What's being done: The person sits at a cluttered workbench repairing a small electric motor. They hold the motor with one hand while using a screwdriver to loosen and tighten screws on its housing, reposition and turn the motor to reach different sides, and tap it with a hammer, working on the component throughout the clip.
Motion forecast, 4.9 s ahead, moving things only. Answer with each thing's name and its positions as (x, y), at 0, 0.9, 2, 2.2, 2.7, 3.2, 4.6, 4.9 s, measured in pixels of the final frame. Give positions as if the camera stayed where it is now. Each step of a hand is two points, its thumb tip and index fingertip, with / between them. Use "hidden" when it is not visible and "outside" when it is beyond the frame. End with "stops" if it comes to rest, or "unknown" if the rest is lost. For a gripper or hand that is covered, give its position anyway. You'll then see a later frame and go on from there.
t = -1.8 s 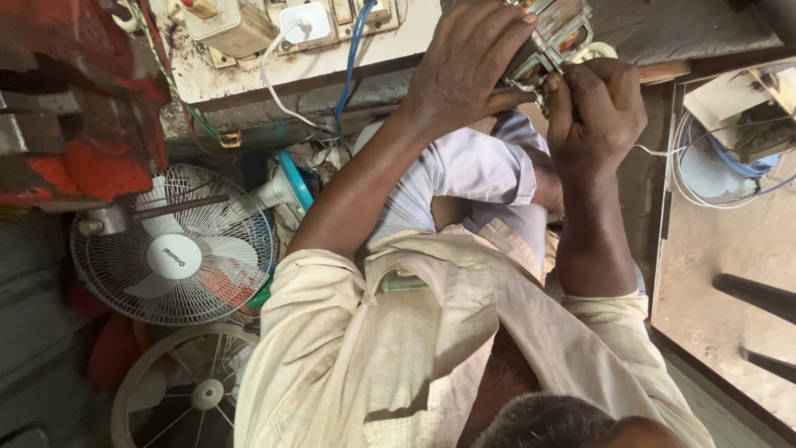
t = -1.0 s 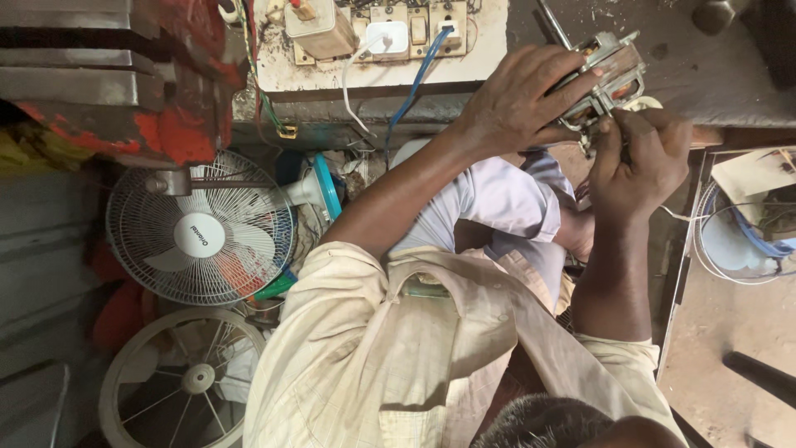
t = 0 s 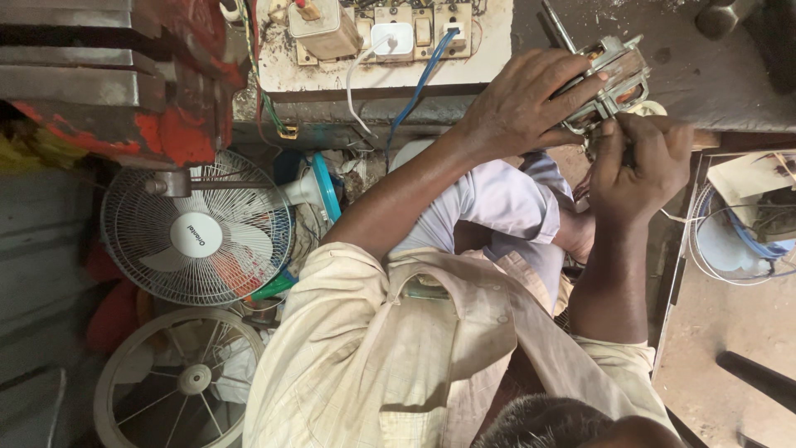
small electric fan motor with white plastic gearbox: (604, 82) (607, 83) (582, 87) (585, 87) (590, 87) (590, 86) (594, 95) (594, 95)
green-handled screwdriver: (619, 132) (617, 138) (589, 131) (591, 121) (593, 117) (592, 120) (637, 181) (634, 184)
left hand: (572, 148)/(602, 80) (566, 147)/(593, 78) (549, 134)/(575, 79) (553, 134)/(579, 80) (561, 141)/(582, 82) stops
right hand: (615, 127)/(621, 122) (605, 127)/(613, 123) (576, 128)/(593, 117) (582, 129)/(595, 121) (588, 126)/(602, 124) (587, 126)/(604, 123) (640, 193)/(671, 182) (631, 195)/(653, 186)

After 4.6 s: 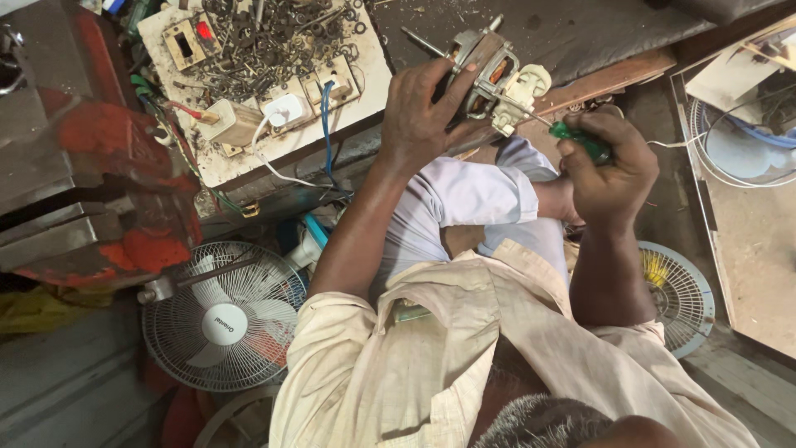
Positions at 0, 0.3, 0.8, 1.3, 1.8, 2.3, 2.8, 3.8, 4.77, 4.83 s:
small electric fan motor with white plastic gearbox: (486, 73) (485, 74) (486, 73) (486, 74) (481, 77) (477, 78) (474, 83) (493, 68) (491, 91) (489, 82)
green-handled screwdriver: (561, 131) (560, 135) (555, 135) (551, 137) (548, 133) (539, 129) (540, 143) (546, 132) stops
left hand: (483, 127)/(471, 68) (484, 127)/(470, 68) (485, 129)/(470, 69) (486, 128)/(471, 69) (485, 133)/(468, 73) (479, 121)/(467, 71) (452, 103)/(465, 74) (478, 104)/(474, 63) (457, 104)/(471, 75) (467, 113)/(468, 77)
right hand: (570, 140)/(590, 119) (564, 145)/(576, 130) (556, 145)/(567, 133) (555, 144)/(562, 136) (544, 144)/(559, 131) (545, 133)/(553, 122) (532, 151)/(548, 142) (533, 138)/(550, 125) (544, 142)/(555, 137) (542, 140)/(553, 133)

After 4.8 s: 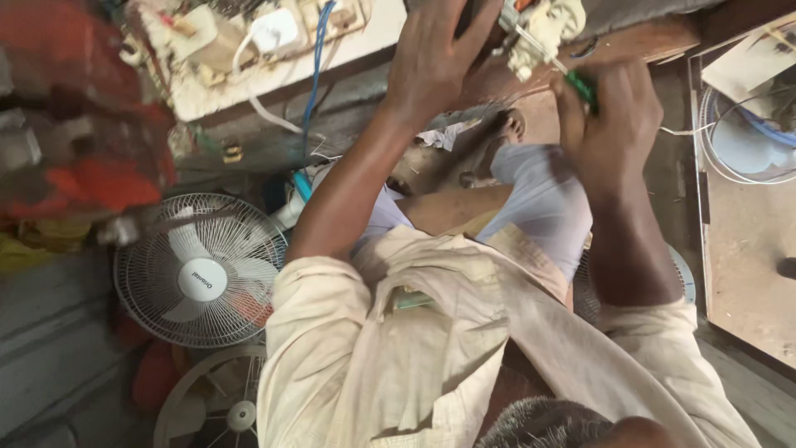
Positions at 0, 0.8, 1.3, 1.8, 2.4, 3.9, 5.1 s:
small electric fan motor with white plastic gearbox: (511, 15) (502, 6) outside outside outside outside outside
green-handled screwdriver: (573, 78) (563, 88) (557, 77) (576, 73) (577, 71) (588, 65) (601, 43)
left hand: (481, 52)/(489, 6) (475, 54)/(481, 23) (501, 48)/outside (506, 38)/outside (506, 39)/outside (519, 36)/outside (515, 39)/outside
right hand: (564, 87)/(578, 78) (550, 102)/(581, 69) (553, 89)/(569, 68) (563, 84)/(583, 67) (564, 73)/(581, 58) (576, 71)/(596, 62) (629, 45)/(664, 29)

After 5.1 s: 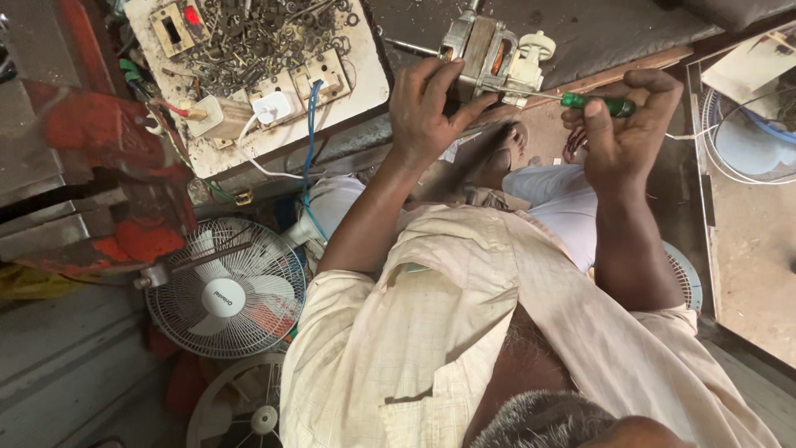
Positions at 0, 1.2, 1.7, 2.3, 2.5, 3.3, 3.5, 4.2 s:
right hand: (596, 104)/(627, 88) (597, 105)/(605, 87) (592, 108)/(605, 89) (584, 124)/(617, 93) (589, 104)/(617, 77) (589, 110)/(618, 82) (600, 99)/(615, 82) (593, 104)/(628, 72)

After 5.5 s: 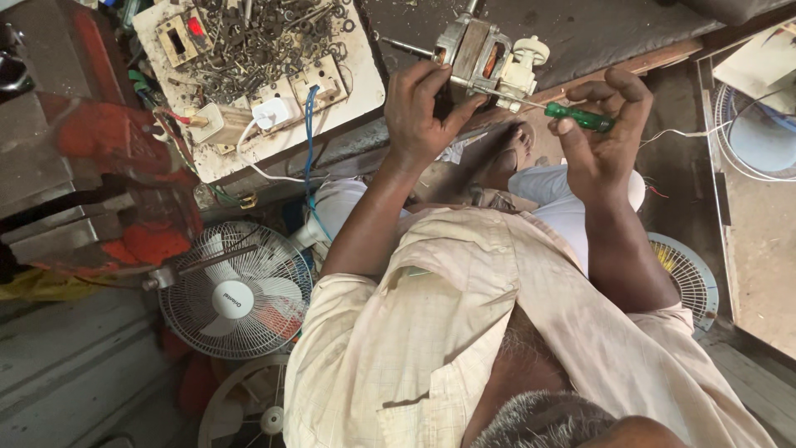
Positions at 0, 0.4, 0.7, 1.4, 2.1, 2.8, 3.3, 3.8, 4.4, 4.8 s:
small electric fan motor with white plastic gearbox: (479, 57) (479, 58) (480, 58) (481, 58) (481, 58) (480, 56) (476, 53) (467, 52) (474, 48) (482, 40)
green-handled screwdriver: (555, 111) (555, 109) (556, 107) (558, 109) (558, 107) (557, 108) (551, 98) (537, 103) (547, 99) (554, 94)
left hand: (482, 97)/(445, 67) (481, 98)/(445, 69) (482, 98)/(447, 69) (483, 99)/(449, 70) (482, 99)/(448, 68) (482, 98)/(448, 67) (476, 94)/(442, 64) (468, 93)/(435, 61) (474, 93)/(438, 59) (483, 84)/(448, 50)
right hand: (566, 125)/(609, 90) (570, 119)/(611, 84) (577, 108)/(612, 77) (577, 124)/(613, 85) (581, 108)/(609, 80) (574, 118)/(613, 87) (565, 106)/(597, 77) (544, 120)/(581, 83) (558, 114)/(594, 80) (574, 98)/(600, 69)

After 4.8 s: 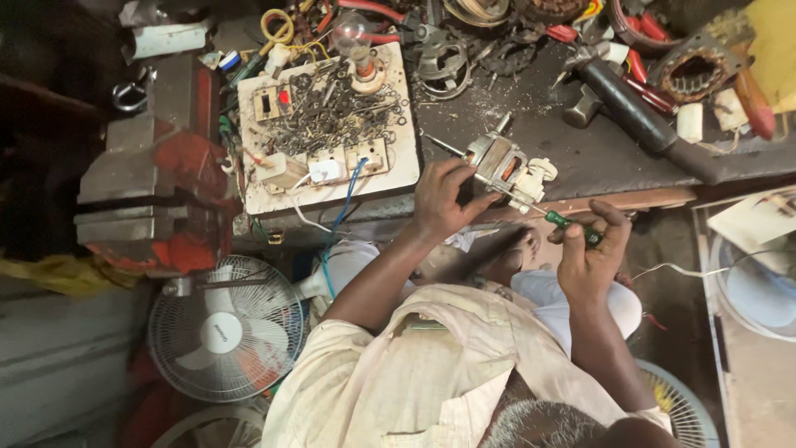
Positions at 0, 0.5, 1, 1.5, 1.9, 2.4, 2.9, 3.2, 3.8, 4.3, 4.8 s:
green-handled screwdriver: (555, 218) (565, 215) (562, 217) (562, 221) (560, 222) (560, 221) (565, 213) (562, 215) (567, 223) (569, 202) (557, 193)
left hand: (496, 197)/(471, 166) (496, 198)/(472, 167) (493, 203)/(471, 172) (494, 204)/(470, 173) (494, 205)/(470, 173) (494, 204)/(471, 172) (494, 202)/(472, 171) (495, 200)/(473, 169) (486, 206)/(465, 176) stops
right hand: (572, 224)/(595, 206) (588, 223)/(608, 208) (580, 222)/(598, 212) (584, 221)/(601, 214) (579, 226)/(608, 215) (581, 229)/(610, 213) (585, 214)/(606, 205) (571, 227)/(603, 207) (580, 230)/(605, 219) (578, 211)/(590, 210) (566, 201)/(579, 201)

